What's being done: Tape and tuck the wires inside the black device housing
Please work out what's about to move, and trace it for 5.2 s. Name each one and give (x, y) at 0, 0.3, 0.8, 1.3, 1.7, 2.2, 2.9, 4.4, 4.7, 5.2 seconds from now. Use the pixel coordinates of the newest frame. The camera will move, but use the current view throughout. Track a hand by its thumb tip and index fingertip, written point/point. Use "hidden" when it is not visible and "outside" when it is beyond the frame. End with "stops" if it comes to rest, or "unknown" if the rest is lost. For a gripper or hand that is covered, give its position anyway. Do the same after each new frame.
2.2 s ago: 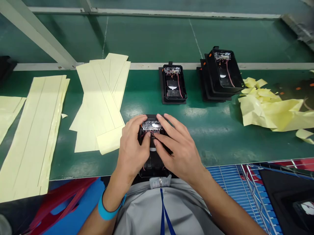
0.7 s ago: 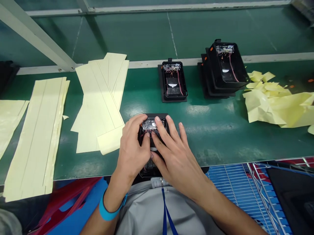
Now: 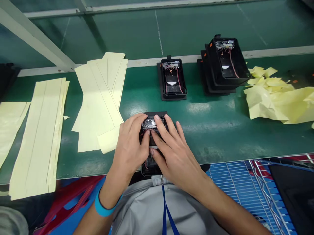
right hand: (156, 148)/(150, 130) (157, 148)/(151, 131) (157, 148)/(150, 131) (156, 150)/(149, 130) (155, 152)/(149, 130) (154, 153)/(149, 132) (154, 151)/(149, 132) (156, 148)/(150, 131) (156, 145)/(150, 130) (161, 144)/(146, 133)

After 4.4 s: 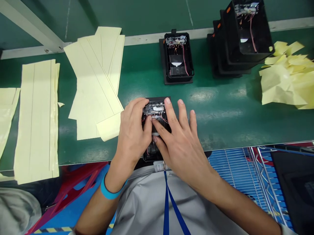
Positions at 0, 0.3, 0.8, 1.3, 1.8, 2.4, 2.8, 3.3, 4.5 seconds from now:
right hand: (158, 135)/(151, 118) (158, 132)/(152, 117) (163, 130)/(147, 119) (158, 135)/(152, 119) (161, 134)/(156, 121) (160, 133)/(152, 116) (157, 134)/(151, 116) (158, 148)/(155, 117) (153, 154)/(151, 116)

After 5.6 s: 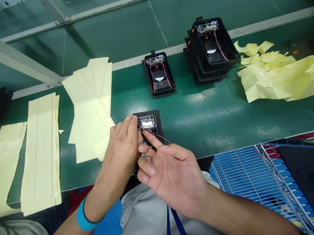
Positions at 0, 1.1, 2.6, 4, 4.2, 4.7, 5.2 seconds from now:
left hand: (137, 132)/(137, 118) (140, 134)/(137, 118) (140, 135)/(136, 117) (138, 136)/(136, 119) (136, 138)/(135, 121) (136, 138)/(135, 121) (139, 138)/(135, 120)
right hand: (161, 145)/(148, 134) (162, 132)/(149, 131) (156, 136)/(141, 143) (155, 140)/(146, 134) (153, 143)/(142, 136) (150, 147)/(140, 137) (149, 147)/(141, 134)

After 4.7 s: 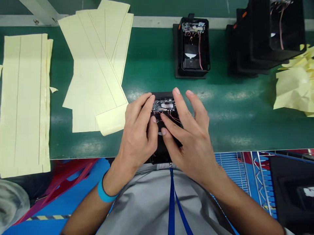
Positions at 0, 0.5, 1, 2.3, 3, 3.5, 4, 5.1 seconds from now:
left hand: (154, 118)/(157, 96) (156, 118)/(157, 95) (153, 114)/(157, 95) (156, 113)/(154, 110) (154, 110)/(155, 112) (152, 112)/(157, 109) (154, 112)/(159, 108) (154, 113)/(159, 110)
right hand: (168, 130)/(158, 117) (166, 131)/(159, 114) (167, 130)/(158, 115) (170, 137)/(159, 111) (170, 134)/(159, 112) (172, 133)/(161, 115) (172, 133)/(162, 112) (174, 130)/(161, 111)

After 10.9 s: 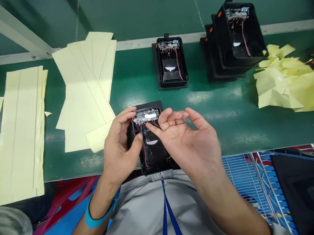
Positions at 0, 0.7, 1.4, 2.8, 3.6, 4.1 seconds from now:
black device housing with circuit board and wires: (152, 138) (148, 139) (144, 141) (142, 143) (142, 143) (145, 141)
left hand: (143, 133)/(138, 115) (141, 135)/(140, 117) (138, 136)/(138, 117) (138, 138)/(139, 119) (138, 138)/(138, 118) (141, 138)/(136, 115)
right hand: (187, 110)/(186, 116) (190, 110)/(188, 107) (185, 112)/(192, 104) (193, 105)/(193, 101) (189, 110)/(193, 109) (196, 127)/(191, 140)

